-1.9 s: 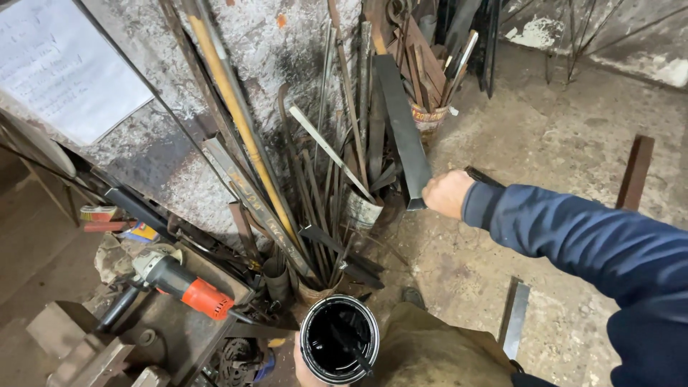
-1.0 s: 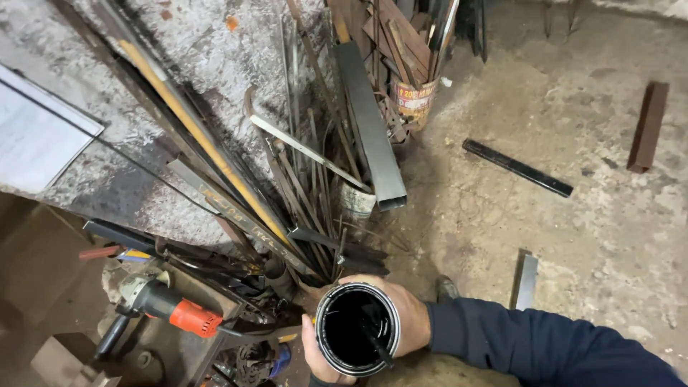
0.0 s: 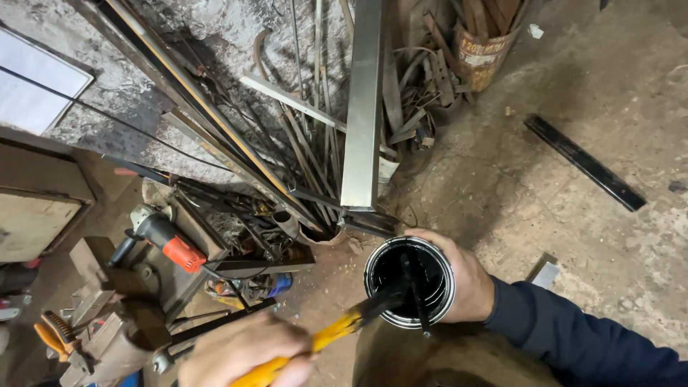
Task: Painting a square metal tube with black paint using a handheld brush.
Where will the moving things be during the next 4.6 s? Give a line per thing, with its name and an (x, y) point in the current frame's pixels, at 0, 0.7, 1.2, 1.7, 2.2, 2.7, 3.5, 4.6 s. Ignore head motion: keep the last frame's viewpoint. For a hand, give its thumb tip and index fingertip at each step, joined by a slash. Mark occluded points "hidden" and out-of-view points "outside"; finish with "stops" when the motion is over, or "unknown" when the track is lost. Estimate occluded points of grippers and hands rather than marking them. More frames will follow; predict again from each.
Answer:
open can of black paint: (409, 282) (415, 297) (417, 298) (415, 297) (423, 281) (465, 252) (479, 250) (480, 241)
yellow-handled paintbrush: (328, 335) (384, 295) (387, 295) (384, 299) (324, 300) (333, 236) (355, 252) (349, 240)
left hand: (317, 363)/(309, 352) (393, 303)/(381, 286) (395, 300)/(384, 283) (394, 304)/(381, 289) (277, 309)/(295, 300) (327, 253)/(323, 239) (361, 267)/(354, 259) (356, 250)/(349, 242)
right hand: (408, 308)/(416, 230) (407, 320)/(419, 246) (409, 321)/(422, 246) (409, 320)/(422, 244) (412, 305)/(429, 232) (454, 262)/(454, 217) (450, 289)/(448, 239) (453, 286)/(449, 240)

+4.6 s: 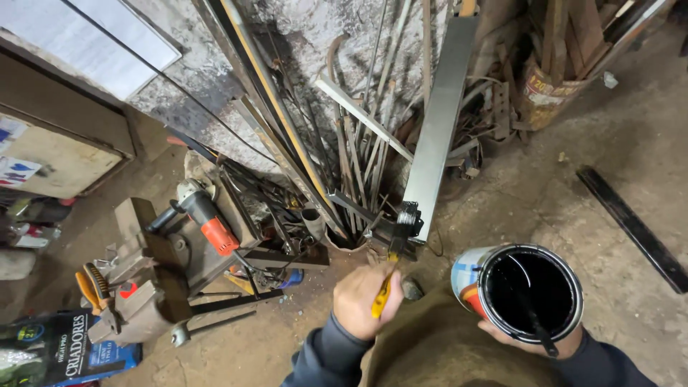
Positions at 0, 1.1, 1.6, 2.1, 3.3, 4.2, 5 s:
yellow-handled paintbrush: (392, 261) (409, 279) (403, 273) (399, 239) (410, 223) (396, 277) (396, 274)
left hand: (398, 273)/(393, 263) (412, 292)/(409, 281) (409, 278)/(406, 266) (403, 246)/(399, 236) (415, 231)/(412, 222) (400, 278)/(401, 266) (402, 273)/(396, 268)

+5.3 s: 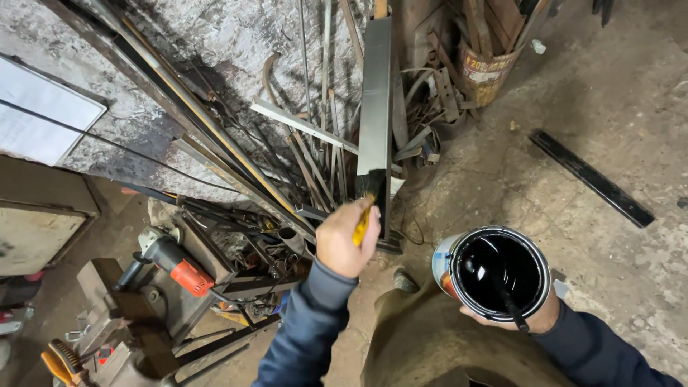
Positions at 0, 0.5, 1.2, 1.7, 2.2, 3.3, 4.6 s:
open can of black paint: (496, 273) (496, 270) (485, 276) (458, 293) (458, 294) (450, 268) (477, 253)
yellow-handled paintbrush: (368, 206) (348, 246) (330, 301) (440, 305) (445, 283) (328, 269) (359, 207)
left hand: (374, 211)/(368, 202) (353, 249)/(351, 237) (318, 338)/(314, 309) (453, 310)/(437, 300) (456, 285)/(443, 276) (292, 266)/(309, 266) (363, 219)/(360, 210)
right hand: (467, 313)/(469, 258) (468, 308)/(471, 250) (464, 308)/(466, 248) (446, 317)/(467, 246) (449, 315)/(468, 245) (439, 295)/(458, 234) (458, 290)/(466, 229)

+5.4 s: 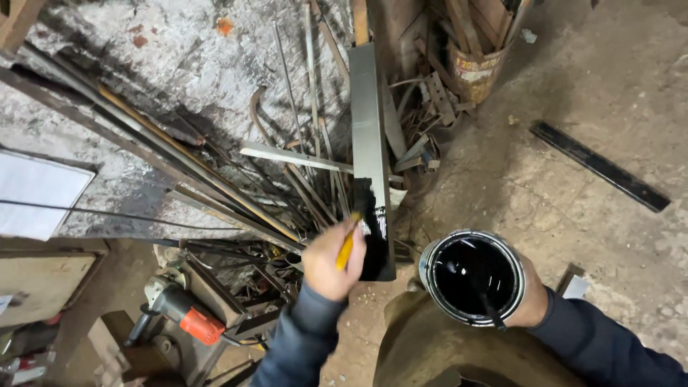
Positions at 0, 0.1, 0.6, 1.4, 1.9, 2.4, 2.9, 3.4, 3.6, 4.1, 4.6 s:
yellow-handled paintbrush: (353, 228) (352, 238) (359, 219) (362, 264) (358, 214) (356, 221) (345, 221) (344, 212) (348, 281) (347, 225) (377, 308)
left hand: (359, 228)/(354, 218) (355, 242)/(353, 234) (366, 227)/(360, 217) (370, 267)/(364, 254) (366, 217)/(358, 210) (362, 226)/(357, 221) (351, 217)/(346, 212) (347, 214)/(342, 205) (353, 285)/(350, 277) (355, 224)/(350, 212) (381, 314)/(378, 305)

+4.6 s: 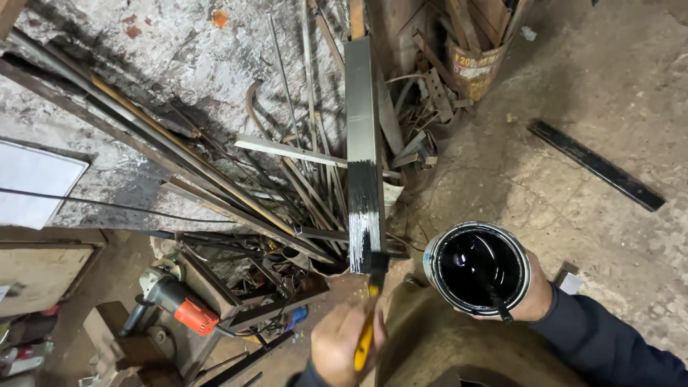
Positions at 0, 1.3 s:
open can of black paint: (479, 268) (458, 287)
yellow-handled paintbrush: (371, 303) (367, 336)
left hand: (375, 310)/(372, 300) (346, 386)/(339, 354)
right hand: (469, 309)/(469, 244) (452, 312)/(458, 238)

